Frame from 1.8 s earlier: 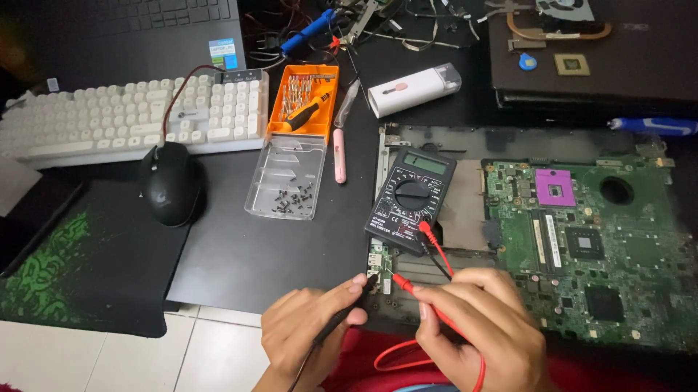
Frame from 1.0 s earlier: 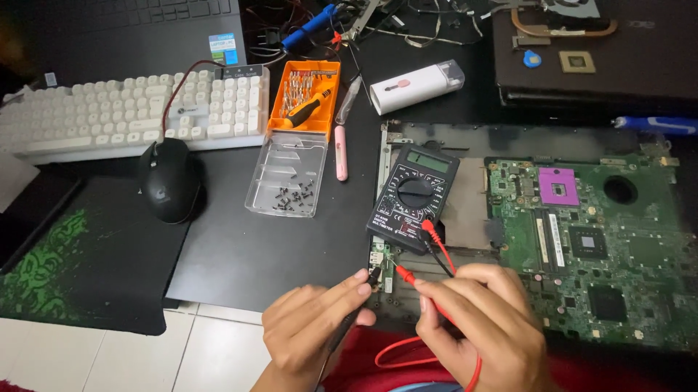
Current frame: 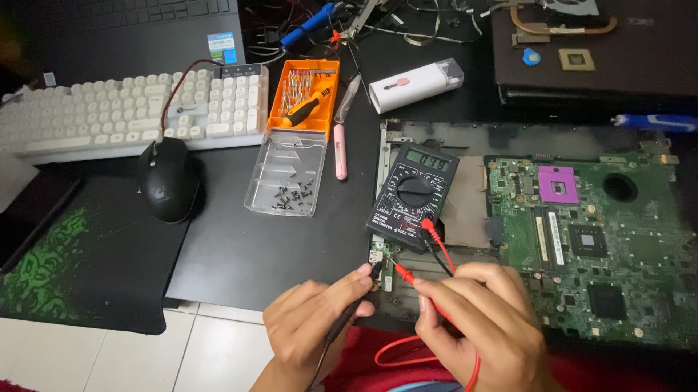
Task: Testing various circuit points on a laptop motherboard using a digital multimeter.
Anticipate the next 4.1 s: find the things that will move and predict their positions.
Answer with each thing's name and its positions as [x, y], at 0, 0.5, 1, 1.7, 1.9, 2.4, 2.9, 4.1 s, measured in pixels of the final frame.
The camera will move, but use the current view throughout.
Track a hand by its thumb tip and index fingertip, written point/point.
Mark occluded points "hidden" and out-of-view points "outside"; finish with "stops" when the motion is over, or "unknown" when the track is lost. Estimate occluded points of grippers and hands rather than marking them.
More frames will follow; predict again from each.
black multimeter probe: [354, 302] [355, 300] [356, 300] [356, 301] [356, 301] [356, 301] [354, 301] [355, 282]
left hand: [368, 295]/[364, 280] [370, 293]/[366, 281] [369, 295]/[366, 280] [369, 293]/[365, 280] [368, 294]/[366, 281] [369, 293]/[365, 281] [368, 293]/[364, 280] [365, 281]/[368, 267]

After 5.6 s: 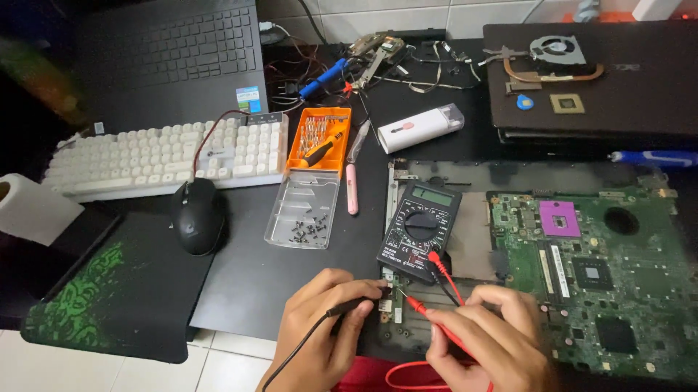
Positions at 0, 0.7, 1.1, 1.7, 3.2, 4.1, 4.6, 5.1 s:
red multimeter probe: [438, 324] [438, 325] [437, 321] [441, 325] [430, 315] stops
black multimeter probe: [361, 301] [359, 306] [357, 300] [334, 315] [343, 296] stops
left hand: [364, 300]/[378, 294] [366, 303]/[377, 300] [363, 300]/[375, 292] [342, 303]/[357, 301] [348, 293]/[360, 287] stops
right hand: [445, 316]/[432, 316] [440, 317]/[431, 316] [440, 316]/[431, 316] [439, 315]/[430, 314] [412, 313]/[414, 303] [420, 305]/[419, 299] stops

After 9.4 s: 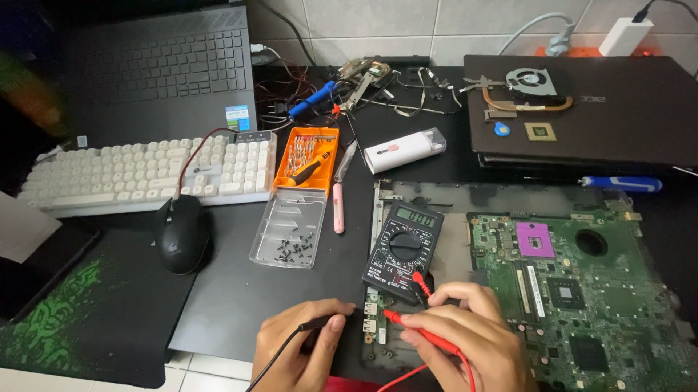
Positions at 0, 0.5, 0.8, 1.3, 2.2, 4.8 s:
red multimeter probe: [423, 333] [426, 342] [431, 324] [363, 304] [486, 349] hidden
black multimeter probe: [329, 320] [323, 326] [298, 360] [364, 316] [451, 332] hidden
green laptop motherboard: [568, 297] [568, 297] [568, 297] [568, 297] [533, 275] [657, 298]
left hand: [337, 315]/[350, 314] [336, 321]/[350, 316] [318, 338]/[352, 348] [363, 343]/[368, 302] [454, 352]/[467, 323] unknown
right hand: [403, 331]/[404, 321] [403, 334]/[410, 327] [428, 364]/[419, 334] [543, 389]/[549, 297] [670, 337]/[646, 309] outside/[617, 332]

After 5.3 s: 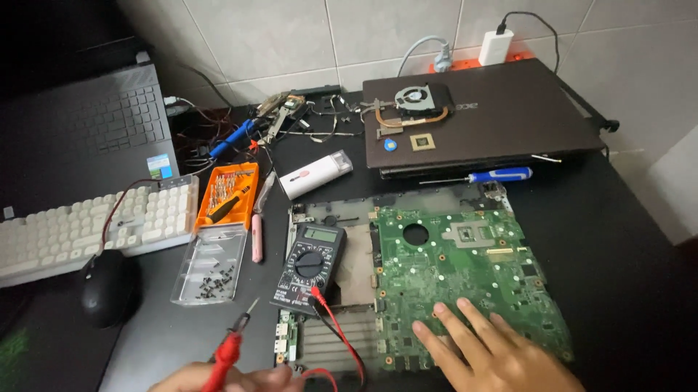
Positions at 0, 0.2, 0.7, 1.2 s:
red multimeter probe: [224, 363] [248, 352] [311, 324] [335, 327]
black multimeter probe: [230, 339] [251, 330] [300, 321] [297, 327]
left hand: [70, 363]/[127, 354] [173, 368]/[225, 359] [298, 344]/[317, 372] [322, 345]/[328, 387]
right hand: [444, 365]/[422, 330] outside/[433, 327] [463, 388]/[441, 335] outside/[435, 338]

